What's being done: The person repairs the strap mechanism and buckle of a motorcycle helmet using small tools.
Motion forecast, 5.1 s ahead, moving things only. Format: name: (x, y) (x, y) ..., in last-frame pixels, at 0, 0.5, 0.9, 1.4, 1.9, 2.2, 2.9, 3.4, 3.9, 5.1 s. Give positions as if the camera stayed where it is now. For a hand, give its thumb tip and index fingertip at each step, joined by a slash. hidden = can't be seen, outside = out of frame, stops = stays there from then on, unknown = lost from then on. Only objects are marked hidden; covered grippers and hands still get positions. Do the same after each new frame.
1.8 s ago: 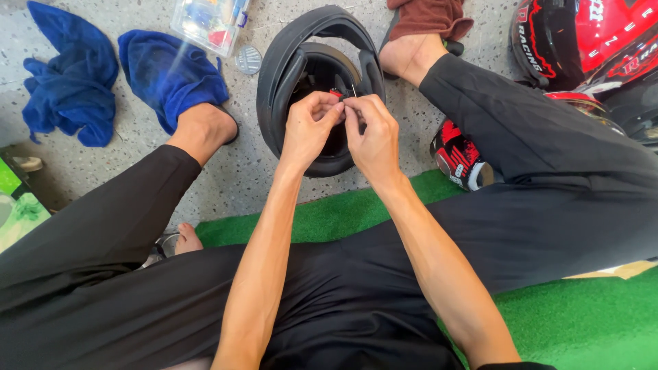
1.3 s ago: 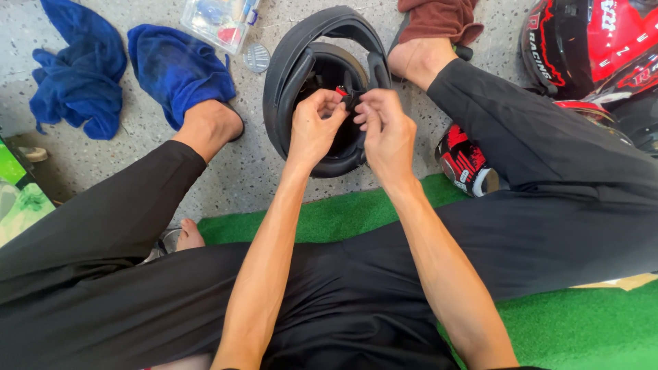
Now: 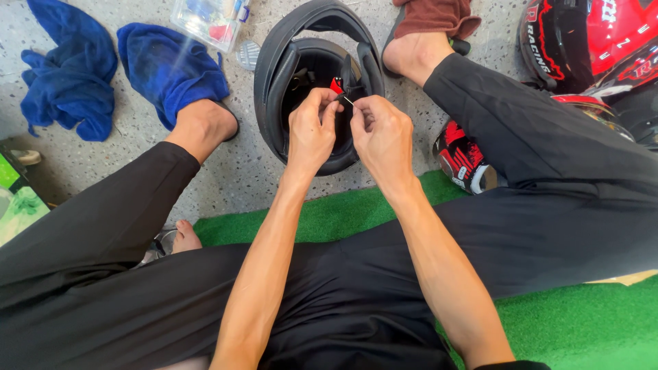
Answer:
black motorcycle helmet: (317, 82) (320, 83) (322, 89) (322, 89) (324, 87) (333, 89) (330, 94) (329, 101) (323, 108) (322, 130)
sewing needle with thread: (347, 99) (350, 101) (351, 103) (347, 102) (346, 84) (345, 69) (184, 153) (143, 230) (61, 258) (339, 113)
left hand: (334, 102)/(334, 96) (341, 110)/(342, 102) (336, 100)/(334, 94) (342, 104)/(340, 94) (336, 93)/(341, 89) (337, 72)/(341, 68) (158, 168)/(129, 182) (136, 241)/(80, 239) (49, 275)/(48, 252) (338, 120)/(334, 116)
right hand: (354, 107)/(357, 106) (358, 103)/(358, 100) (362, 103)/(358, 101) (362, 104)/(357, 101) (359, 111)/(365, 89) (361, 111)/(372, 84) (378, 110)/(380, 98) (354, 102)/(366, 100) (367, 95)/(371, 91) (347, 109)/(349, 103)

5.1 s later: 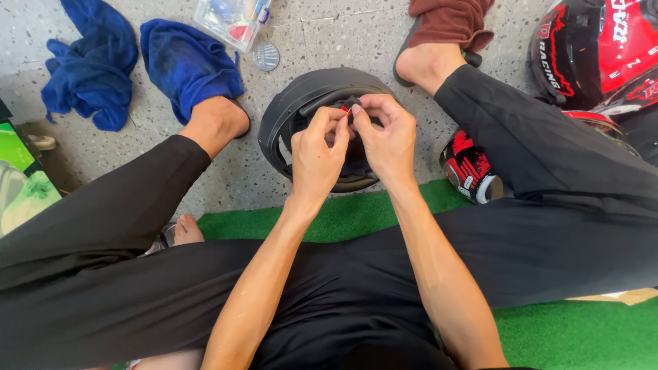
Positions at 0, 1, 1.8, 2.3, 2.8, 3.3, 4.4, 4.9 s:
black motorcycle helmet: (329, 128) (326, 129) (314, 135) (316, 136) (321, 131) (315, 122) (374, 121) (365, 135)
sewing needle with thread: (347, 113) (340, 126) (339, 128) (340, 122) (342, 116) hidden (317, 207) (222, 314)
left hand: (345, 119)/(342, 115) (334, 129)/(332, 129) (319, 137)/(327, 121) (331, 130)/(333, 122) (339, 109)/(342, 106) (323, 105)/(328, 96) (323, 210)/(329, 213) (216, 321)/(226, 304)
right hand: (355, 109)/(357, 104) (357, 129)/(361, 119) (355, 135)/(353, 126) (354, 137)/(352, 127) (353, 122)/(352, 111) (350, 107)/(350, 98) (367, 118)/(364, 101) (373, 148)/(371, 136)

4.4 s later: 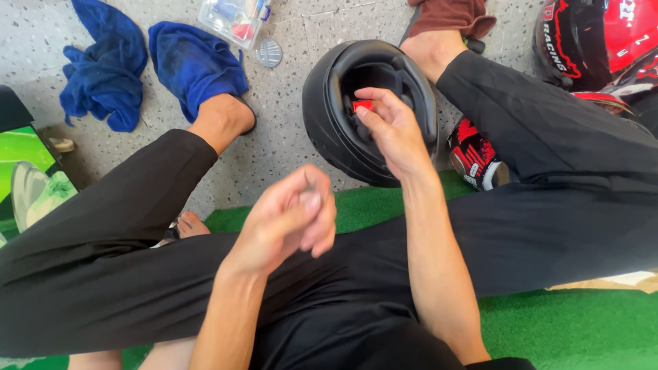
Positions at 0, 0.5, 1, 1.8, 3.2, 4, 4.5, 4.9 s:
black motorcycle helmet: (368, 113) (361, 127) (370, 116) (366, 131) (359, 123) (337, 127) (341, 124) (348, 121)
sewing needle with thread: (311, 189) (216, 274) (266, 274) hidden hidden (300, 139) (343, 138) (354, 124)
left hand: (315, 190)/(323, 195) (210, 277)/(221, 267) (248, 271)/(262, 259) unknown
right hand: (362, 109)/(358, 94) (368, 139)/(366, 128) (369, 151)/(358, 131) (344, 174)/(346, 132) (363, 122)/(367, 116) (353, 126)/(342, 111) (378, 103)/(362, 104) (377, 106)/(364, 103)

